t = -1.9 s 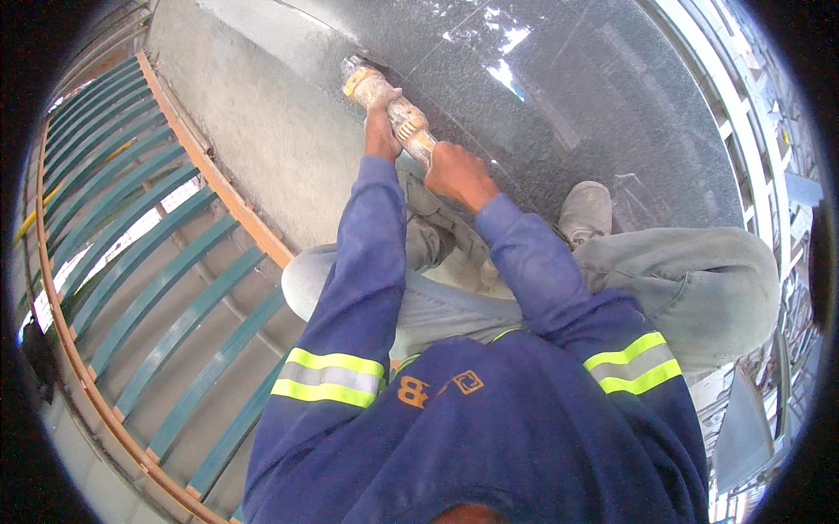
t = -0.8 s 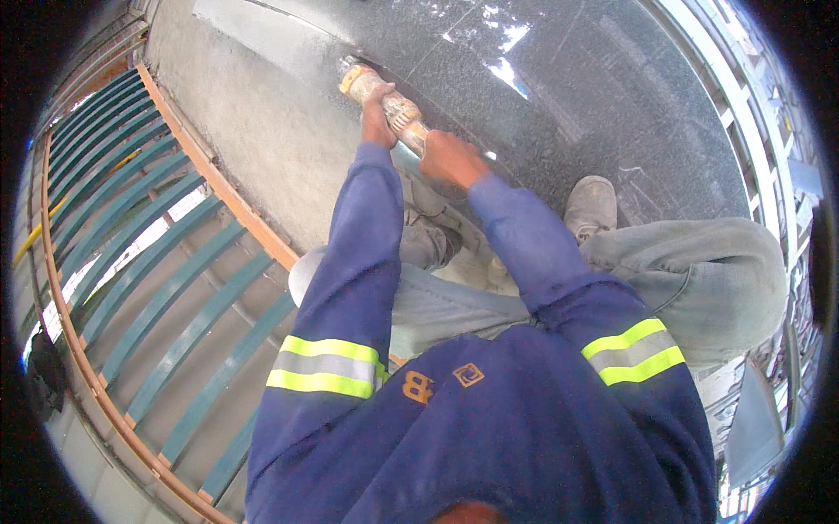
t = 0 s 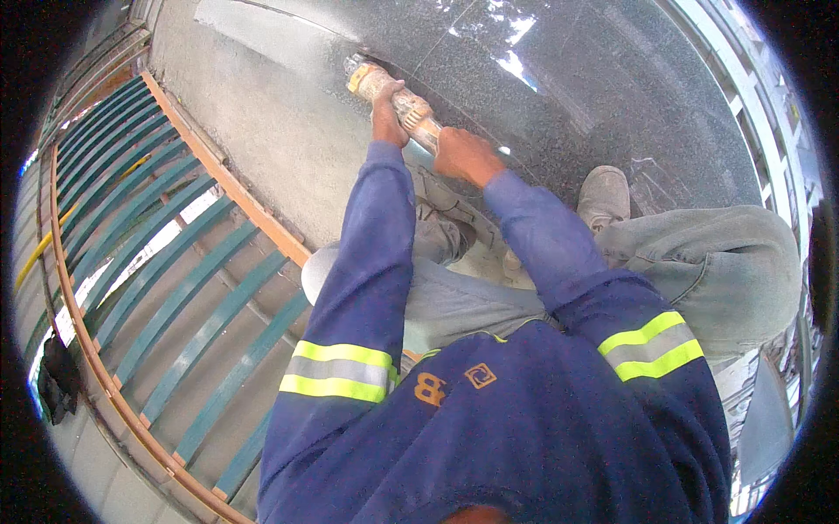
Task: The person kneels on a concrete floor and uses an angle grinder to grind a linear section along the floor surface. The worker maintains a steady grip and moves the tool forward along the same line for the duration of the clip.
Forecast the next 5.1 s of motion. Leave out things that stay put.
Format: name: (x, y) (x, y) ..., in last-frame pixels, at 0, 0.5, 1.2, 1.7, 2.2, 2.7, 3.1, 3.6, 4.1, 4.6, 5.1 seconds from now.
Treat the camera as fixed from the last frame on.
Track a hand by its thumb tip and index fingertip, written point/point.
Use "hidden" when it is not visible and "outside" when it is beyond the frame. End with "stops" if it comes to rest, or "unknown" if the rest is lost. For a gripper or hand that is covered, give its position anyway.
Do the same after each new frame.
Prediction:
right hand: (442, 161)/(447, 149) (449, 175)/(455, 161) (446, 171)/(449, 159) (444, 166)/(450, 153) (452, 169)/(455, 160) (446, 162)/(449, 151) (444, 159)/(450, 148) (459, 170)/(464, 161) (447, 158)/(452, 148) (457, 167)/(462, 158) (451, 163)/(456, 154)

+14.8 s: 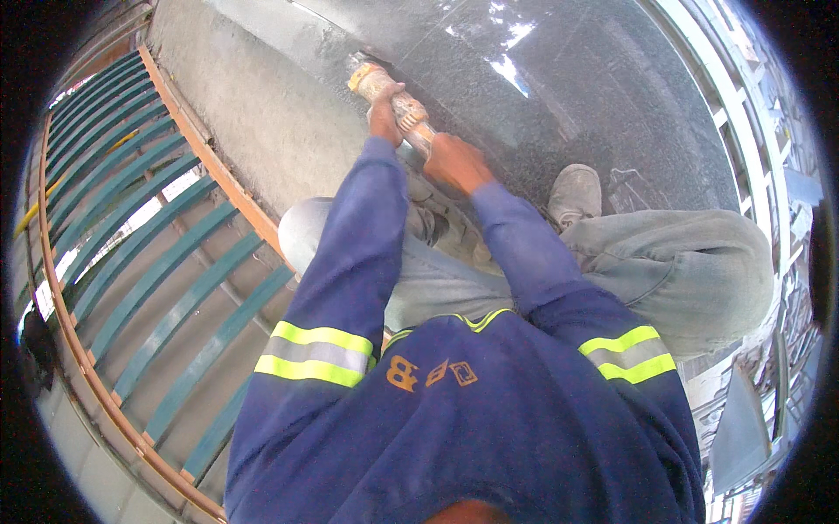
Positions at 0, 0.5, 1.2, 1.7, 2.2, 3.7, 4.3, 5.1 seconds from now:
yellow angle grinder: (399, 101) (407, 110) (403, 105) (408, 113) (403, 105) (411, 114) (406, 108) (404, 108)
left hand: (402, 87)/(405, 91) (406, 93)/(410, 97) (403, 88)/(406, 91) (409, 94)/(412, 97) (406, 89)/(408, 93) (416, 97)/(416, 99) (412, 91)/(412, 94) (410, 90)/(410, 93)
right hand: (434, 167)/(439, 156) (440, 177)/(446, 164) (436, 171)/(441, 158) (444, 181)/(447, 167) (439, 171)/(442, 159) (451, 179)/(459, 167) (447, 171)/(452, 162) (443, 171)/(450, 160)

